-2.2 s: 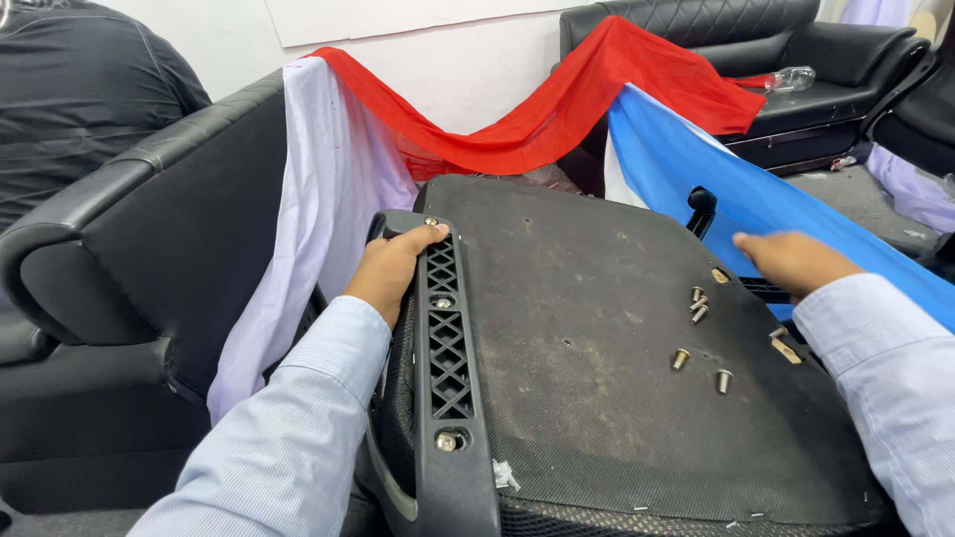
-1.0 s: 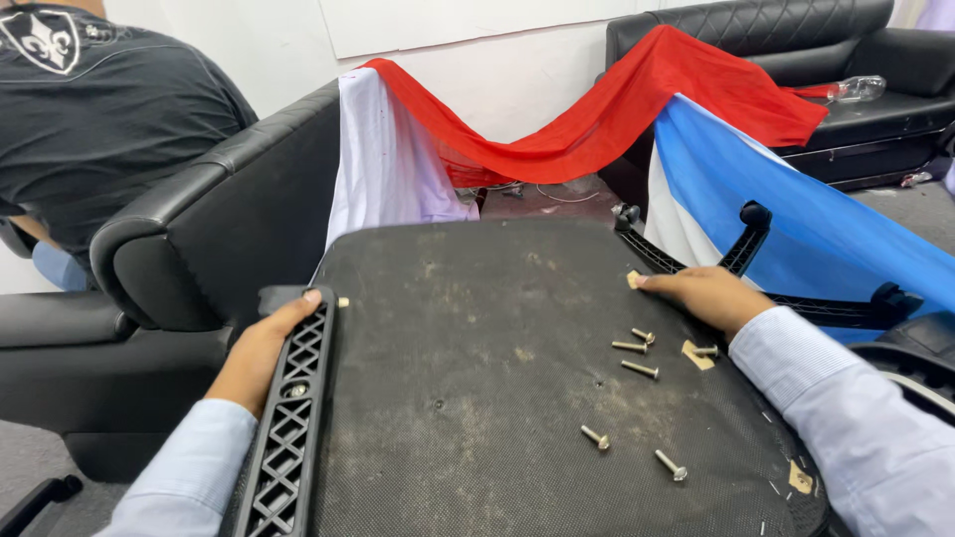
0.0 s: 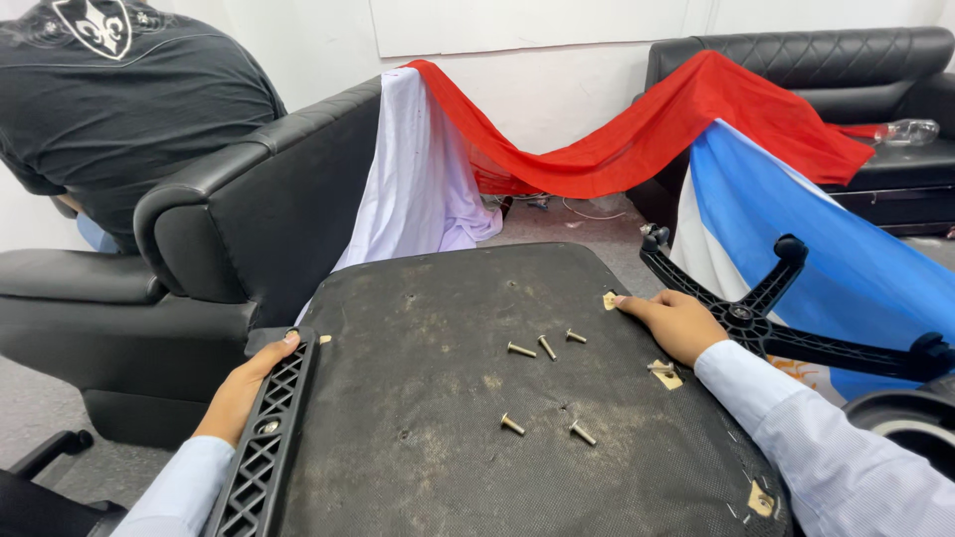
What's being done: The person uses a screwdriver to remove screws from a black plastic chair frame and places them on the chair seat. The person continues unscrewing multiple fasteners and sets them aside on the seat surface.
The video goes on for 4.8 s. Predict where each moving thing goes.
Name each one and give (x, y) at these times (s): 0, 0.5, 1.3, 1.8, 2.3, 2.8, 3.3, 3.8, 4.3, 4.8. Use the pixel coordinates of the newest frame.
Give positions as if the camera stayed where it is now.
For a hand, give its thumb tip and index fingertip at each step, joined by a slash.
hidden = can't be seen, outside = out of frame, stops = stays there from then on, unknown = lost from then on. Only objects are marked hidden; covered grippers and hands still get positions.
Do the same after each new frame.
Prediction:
black chair seat with plastic armrest: (500, 418) (509, 404) (505, 406) (502, 408) (493, 405) (499, 415) (503, 449) (507, 442) (473, 441) (473, 441)
black-handled screwdriver: hidden hidden hidden hidden (671, 318) (666, 323) (659, 318) (652, 317) (636, 259) (592, 240)
silver screw: (512, 425) (512, 425) (512, 425) (512, 425) (512, 425) (512, 425) (503, 416) (496, 407) (489, 400) (486, 404)
left hand: (292, 335)/(315, 348) (293, 316)/(314, 322) (272, 317)/(295, 319) (274, 330)/(297, 341) (281, 324)/(227, 369) (506, 372)/(493, 362) (529, 439)/(530, 411) (499, 423)/(495, 423) (513, 404)/(510, 398) (513, 409)/(516, 403)
right hand: (617, 301)/(643, 325) (631, 298)/(622, 326) (647, 311)/(650, 330) (647, 316)/(653, 333) (627, 316)/(647, 332) (626, 324)/(640, 334) (620, 320)/(636, 330) (614, 326)/(621, 326) (611, 270)/(608, 266) (660, 162)/(620, 171)

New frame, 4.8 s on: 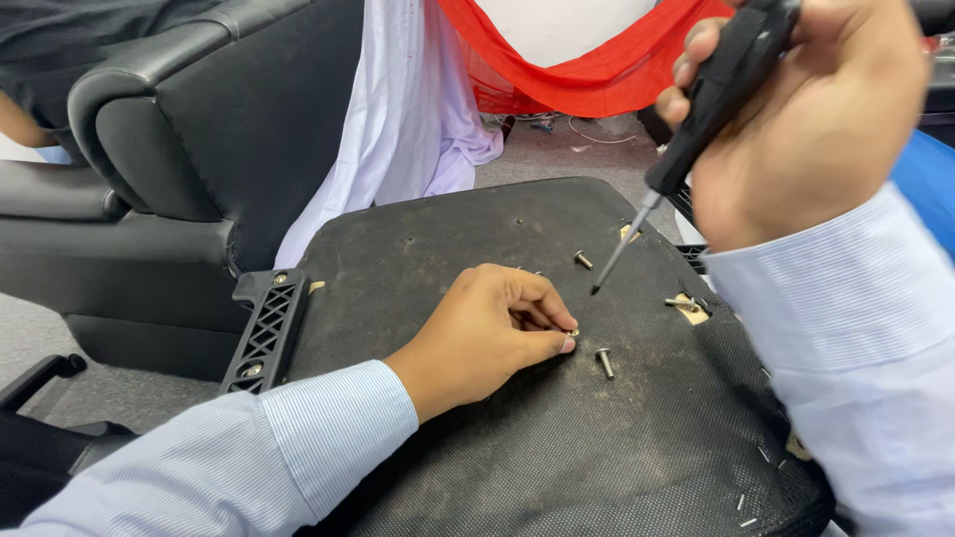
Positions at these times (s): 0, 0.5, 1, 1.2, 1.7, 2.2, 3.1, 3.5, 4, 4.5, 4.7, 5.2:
black-handled screwdriver: (698, 131) (648, 166) (603, 183) (591, 196) (571, 198) (571, 196) (568, 204) (572, 206) (569, 197) (570, 204) (576, 205) (565, 199)
silver screw: (573, 334) (570, 341) (566, 338) (568, 337) (561, 343) (563, 336) (567, 340) (565, 354) (573, 344) stops
left hand: (568, 342)/(570, 336) (572, 347)/(567, 325) (569, 345)/(565, 333) (569, 346)/(557, 336) (562, 349)/(564, 340) (567, 349)/(555, 346) (571, 347)/(560, 355) (572, 341)/(563, 349) (489, 137)/(527, 159) (650, 58)/(621, 93) (654, 42)/(596, 83) (539, 20)/(572, 77)
right hand: (833, 6)/(762, 26) (745, 46)/(674, 32) (675, 54)/(617, 41) (626, 88)/(618, 60) (625, 76)/(554, 97) (595, 79)/(562, 91) (590, 82)/(546, 98) (579, 94)/(562, 102) (601, 154)/(531, 121) (605, 179)/(554, 174) (598, 224)/(577, 226) (595, 333)/(590, 294)

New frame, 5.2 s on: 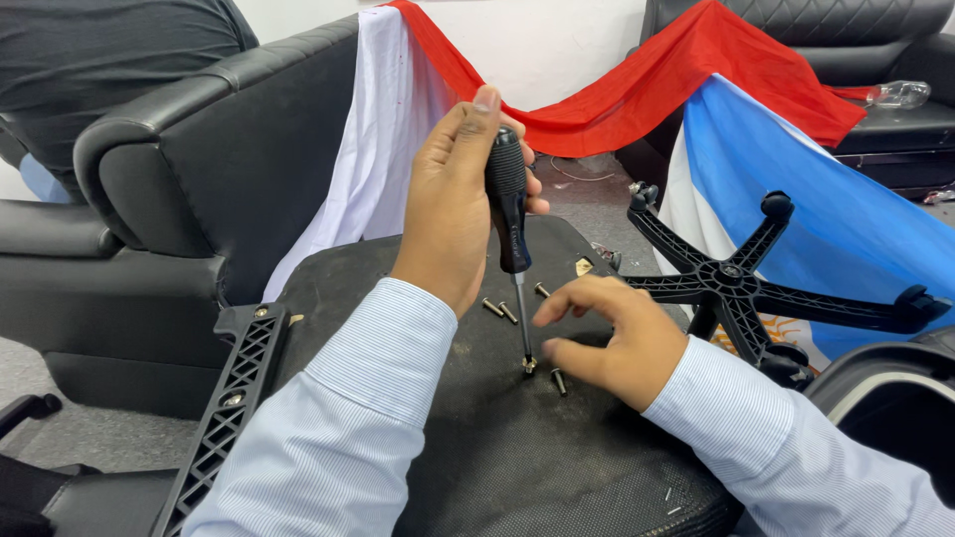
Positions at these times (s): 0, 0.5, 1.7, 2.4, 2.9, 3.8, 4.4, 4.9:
silver screw: hidden hidden hidden hidden hidden (573, 310) (531, 297) (531, 297)
left hand: (482, 93)/(516, 135) (511, 94)/(531, 145) (478, 97)/(511, 145) (474, 98)/(511, 149) (451, 104)/(518, 155) (464, 101)/(512, 161) (475, 100)/(509, 153) (468, 101)/(511, 149)
right hand: (553, 358)/(549, 321) (521, 378)/(527, 359) (530, 368)/(528, 354) (549, 344)/(544, 335) (570, 314)/(557, 299) (589, 319)/(568, 280) (566, 327)/(577, 298) (562, 335)/(569, 304)

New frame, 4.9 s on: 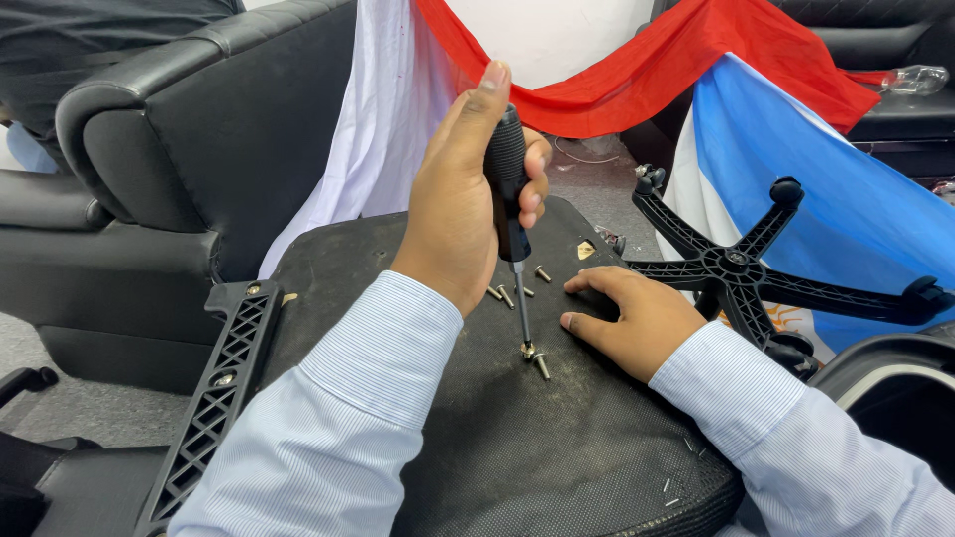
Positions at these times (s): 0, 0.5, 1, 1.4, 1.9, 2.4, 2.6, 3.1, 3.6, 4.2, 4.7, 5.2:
left hand: (472, 70)/(516, 126) (461, 59)/(527, 129) (482, 62)/(554, 137) (494, 66)/(548, 146) (503, 63)/(541, 146) (498, 58)/(541, 160) (511, 69)/(537, 155) (504, 74)/(541, 162) (492, 73)/(543, 159) (482, 69)/(541, 155) (484, 64)/(543, 144) (487, 63)/(543, 146)

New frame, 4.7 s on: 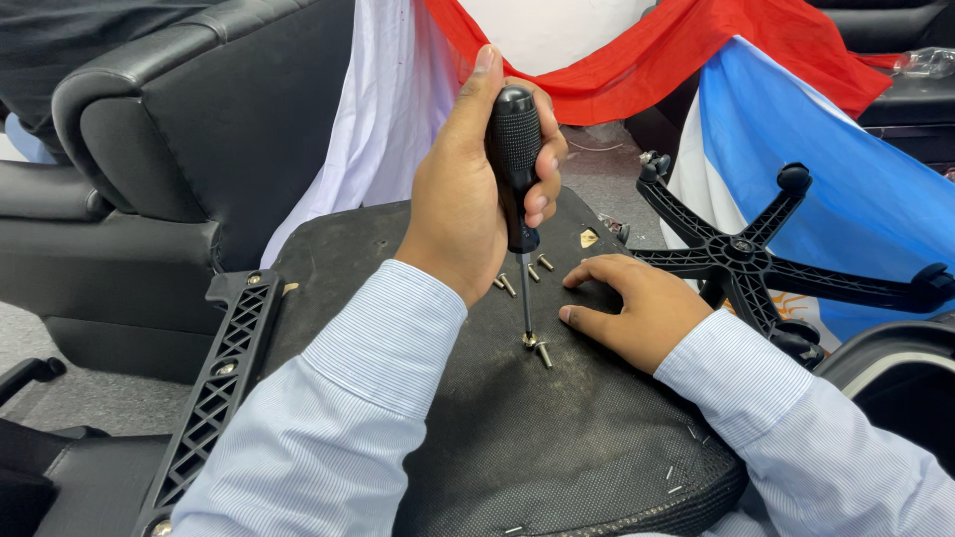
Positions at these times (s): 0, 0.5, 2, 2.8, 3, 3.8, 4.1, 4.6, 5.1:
left hand: (480, 47)/(542, 131) (482, 46)/(542, 132) (511, 52)/(558, 129) (505, 58)/(562, 131) (517, 50)/(562, 134) (483, 60)/(547, 136) (493, 61)/(550, 150) (489, 59)/(555, 130) (510, 55)/(556, 125)

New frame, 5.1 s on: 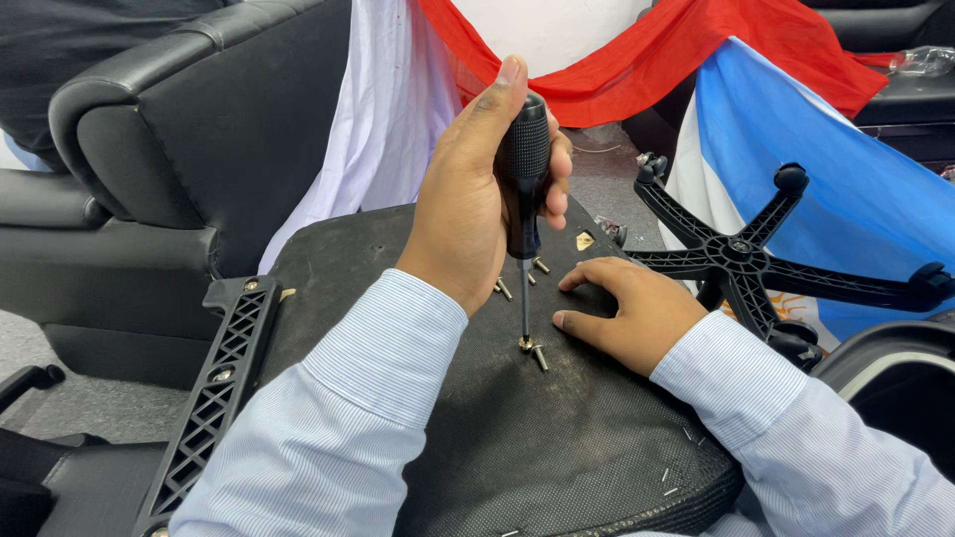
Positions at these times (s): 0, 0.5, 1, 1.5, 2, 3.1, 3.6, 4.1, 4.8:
left hand: (498, 66)/(546, 133) (486, 66)/(535, 134) (508, 68)/(549, 141) (537, 61)/(541, 143) (492, 41)/(545, 129) (491, 61)/(535, 137) (473, 66)/(534, 128) stops

